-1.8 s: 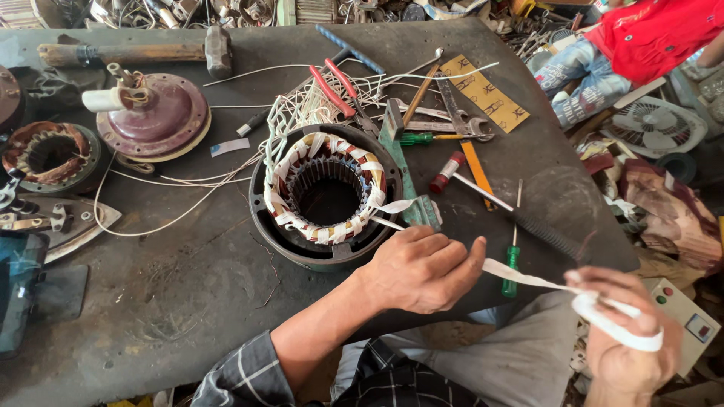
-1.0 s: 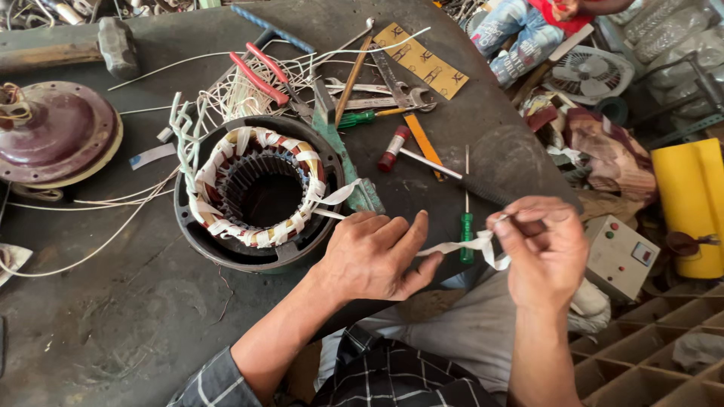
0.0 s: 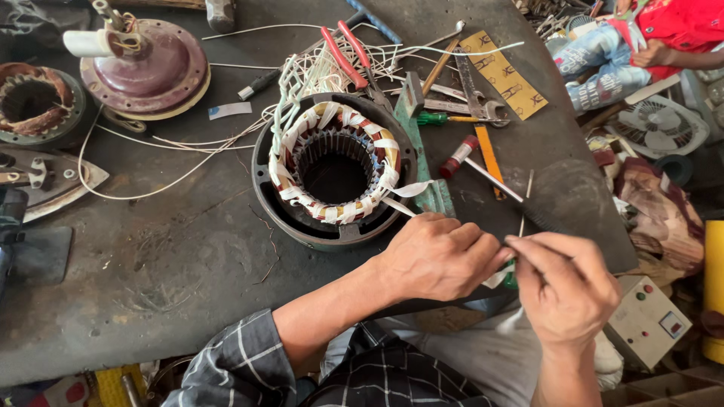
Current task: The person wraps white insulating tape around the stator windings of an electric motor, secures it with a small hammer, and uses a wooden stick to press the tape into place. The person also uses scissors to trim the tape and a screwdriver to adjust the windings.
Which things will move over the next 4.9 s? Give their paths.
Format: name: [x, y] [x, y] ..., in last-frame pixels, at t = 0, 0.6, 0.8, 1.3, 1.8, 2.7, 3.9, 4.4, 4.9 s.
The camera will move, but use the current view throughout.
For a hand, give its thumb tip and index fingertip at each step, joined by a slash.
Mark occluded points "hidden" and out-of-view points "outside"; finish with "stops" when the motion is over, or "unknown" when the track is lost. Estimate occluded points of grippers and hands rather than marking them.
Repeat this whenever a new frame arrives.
white cloth insulating tape: [498, 277] [540, 224] [482, 198] [467, 203] [458, 206] [443, 170] [409, 145] [401, 121] [381, 145]
left hand: [507, 259]/[472, 254] [516, 258]/[476, 255] [516, 257]/[487, 246] [523, 259]/[491, 255] [523, 255]/[492, 254] [427, 174]/[433, 125] [388, 122]/[385, 89] [393, 126]/[395, 96] [373, 111]/[370, 84]
right hand: [521, 247]/[517, 235] [549, 164]/[546, 153] [463, 143]/[438, 136] [397, 157]/[386, 151] [383, 180]/[377, 174] [380, 157]/[380, 183] [439, 191]/[433, 184] [401, 183]/[417, 159] [388, 173]/[399, 147]

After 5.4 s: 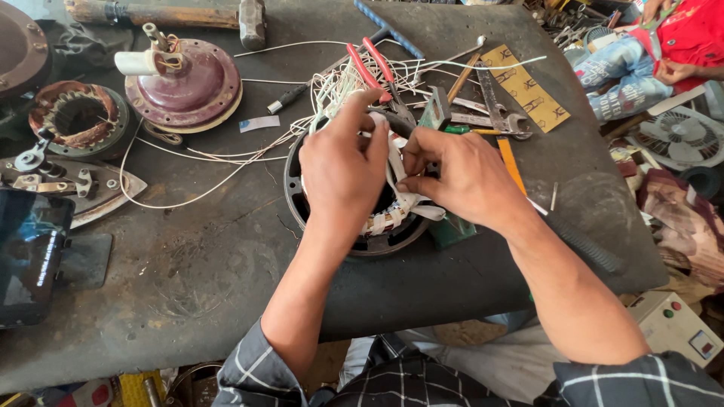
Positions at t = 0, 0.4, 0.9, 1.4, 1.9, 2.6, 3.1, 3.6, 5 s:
white cloth insulating tape: [395, 161] [398, 181] [412, 180] [491, 213] [481, 212] [469, 213] [466, 218] [426, 182] [453, 185]
left hand: [381, 123]/[379, 93] [386, 160]/[376, 161] [392, 214]/[394, 203] [385, 213]/[390, 203] [407, 204]/[403, 184] [393, 199]/[393, 190] [416, 172]/[425, 156] [407, 164]/[420, 136] [428, 187]/[458, 129]
right hand: [404, 189]/[417, 165] [405, 183]/[410, 164] [408, 162]/[408, 140] [555, 235]/[537, 229] [533, 214]/[525, 193] [428, 183]/[435, 174] [424, 172]/[432, 159] [429, 205]/[441, 185] [454, 188]/[473, 197]

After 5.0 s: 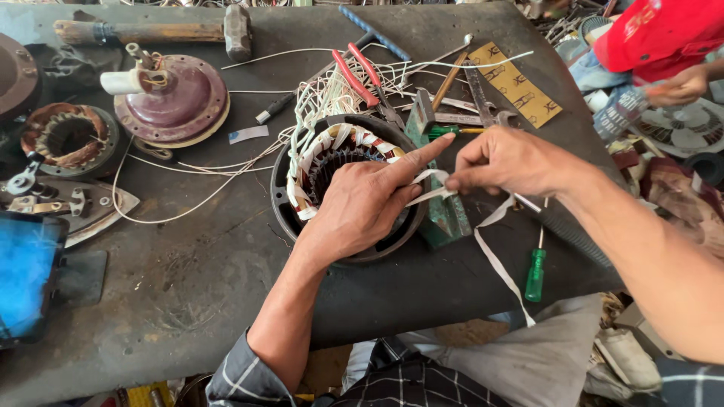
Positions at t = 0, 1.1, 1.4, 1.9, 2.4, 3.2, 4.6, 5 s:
white cloth insulating tape: [443, 187] [388, 249] [386, 225] [390, 211] [377, 221] [373, 226] [357, 243] [355, 250]
left hand: [417, 190]/[442, 131] [407, 178]/[413, 165] [411, 170]/[420, 156] [413, 165]/[412, 160] [388, 155]/[402, 167] [384, 166]/[404, 160] [401, 197]/[415, 158] [402, 188]/[417, 121]
right hand: [446, 189]/[466, 196] [412, 244]/[373, 234] [423, 186]/[398, 126] [476, 173]/[465, 181] [474, 160]/[473, 191] [469, 150]/[459, 181] [439, 173]/[431, 142] [441, 170]/[448, 144]

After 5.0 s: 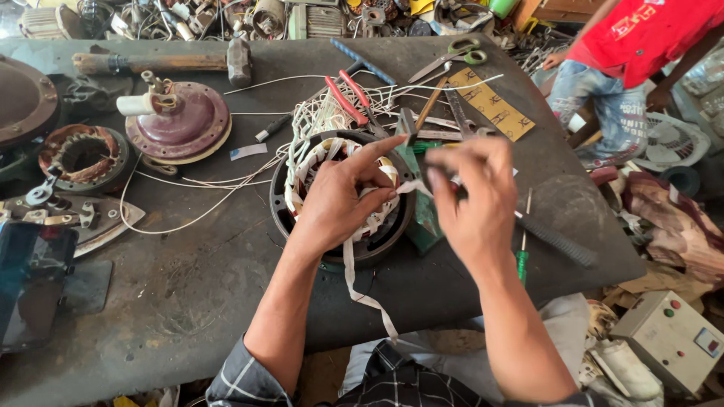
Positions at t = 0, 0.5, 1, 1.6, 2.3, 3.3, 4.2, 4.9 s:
white cloth insulating tape: [348, 254] [350, 261] [354, 259] [355, 257] [356, 253] [379, 247] [384, 256] [366, 257]
left hand: [391, 196]/[402, 134] [390, 195]/[405, 132] [388, 191]/[408, 143] [390, 182]/[405, 140] [396, 184]/[400, 121] [374, 155]/[362, 112] [424, 207]/[448, 144] [389, 206]/[414, 145]
right hand: [425, 178]/[430, 153] [396, 202]/[397, 187] [392, 212]/[401, 197] [416, 233]/[423, 231] [397, 227]/[410, 228] [404, 229]/[408, 232] [423, 208]/[433, 216] [401, 258]/[404, 252]

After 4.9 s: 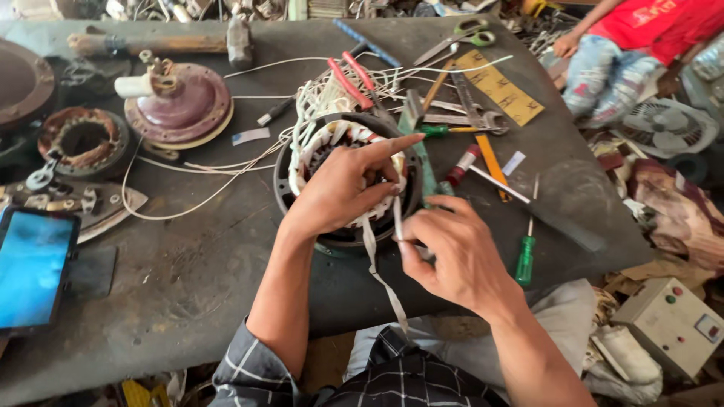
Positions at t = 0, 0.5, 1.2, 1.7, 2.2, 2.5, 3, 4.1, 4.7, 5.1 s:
white cloth insulating tape: [371, 243] [367, 238] [365, 243] [364, 246] [367, 244] [366, 237] [366, 238] [359, 247] [355, 251] [352, 251]
left hand: [394, 192]/[421, 128] [390, 194]/[411, 120] [385, 190]/[409, 121] [381, 196]/[406, 118] [387, 194]/[415, 118] [380, 193]/[404, 121] [383, 192]/[407, 132] [374, 199]/[405, 134] [375, 201]/[406, 136] [405, 209]/[402, 152]
right hand: [406, 244]/[410, 238] [420, 153]/[427, 156] [397, 192]/[394, 168] [396, 192]/[388, 176] [396, 203]/[403, 184] [426, 188]/[422, 180] [419, 186]/[436, 194] [436, 184]/[427, 192] [445, 190]/[429, 190] [447, 170]/[429, 165]

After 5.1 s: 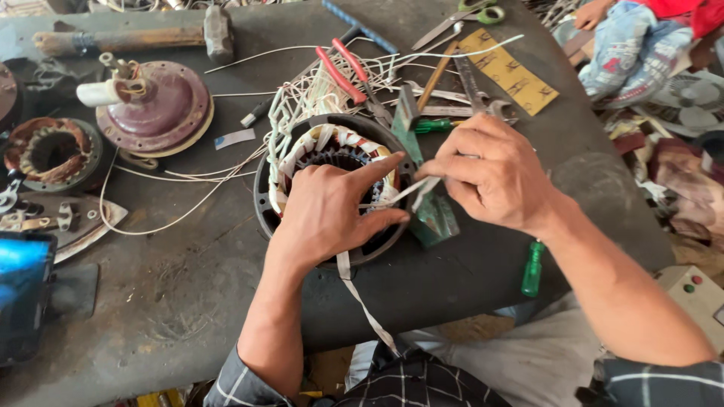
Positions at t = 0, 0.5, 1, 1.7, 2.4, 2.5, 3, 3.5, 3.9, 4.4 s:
white cloth insulating tape: [345, 262] [343, 266] [342, 260] [345, 267] [343, 255] [342, 254] [339, 254] [330, 247] stops
green-handled scissors: [459, 17] [459, 17] [459, 17] [459, 17] [525, 24] [535, 66] [415, 312] [379, 248] [390, 286] [398, 282]
left hand: [401, 217]/[397, 155] [383, 195]/[387, 184] [383, 199]/[381, 191] [379, 198]/[371, 203] [385, 189]/[388, 168] [384, 184]/[388, 154] [382, 178]/[384, 148] [367, 179]/[372, 148] [364, 172]/[365, 142] [365, 174]/[366, 146]
right hand: [447, 171]/[427, 167] [549, 133]/[541, 129] [509, 163]/[506, 148] [478, 27]/outside [542, 38]/[543, 1] [563, 92]/[558, 39] [472, 354]/[393, 322] [411, 270]/[357, 255] [432, 321]/[368, 302] [447, 309]/[371, 295]

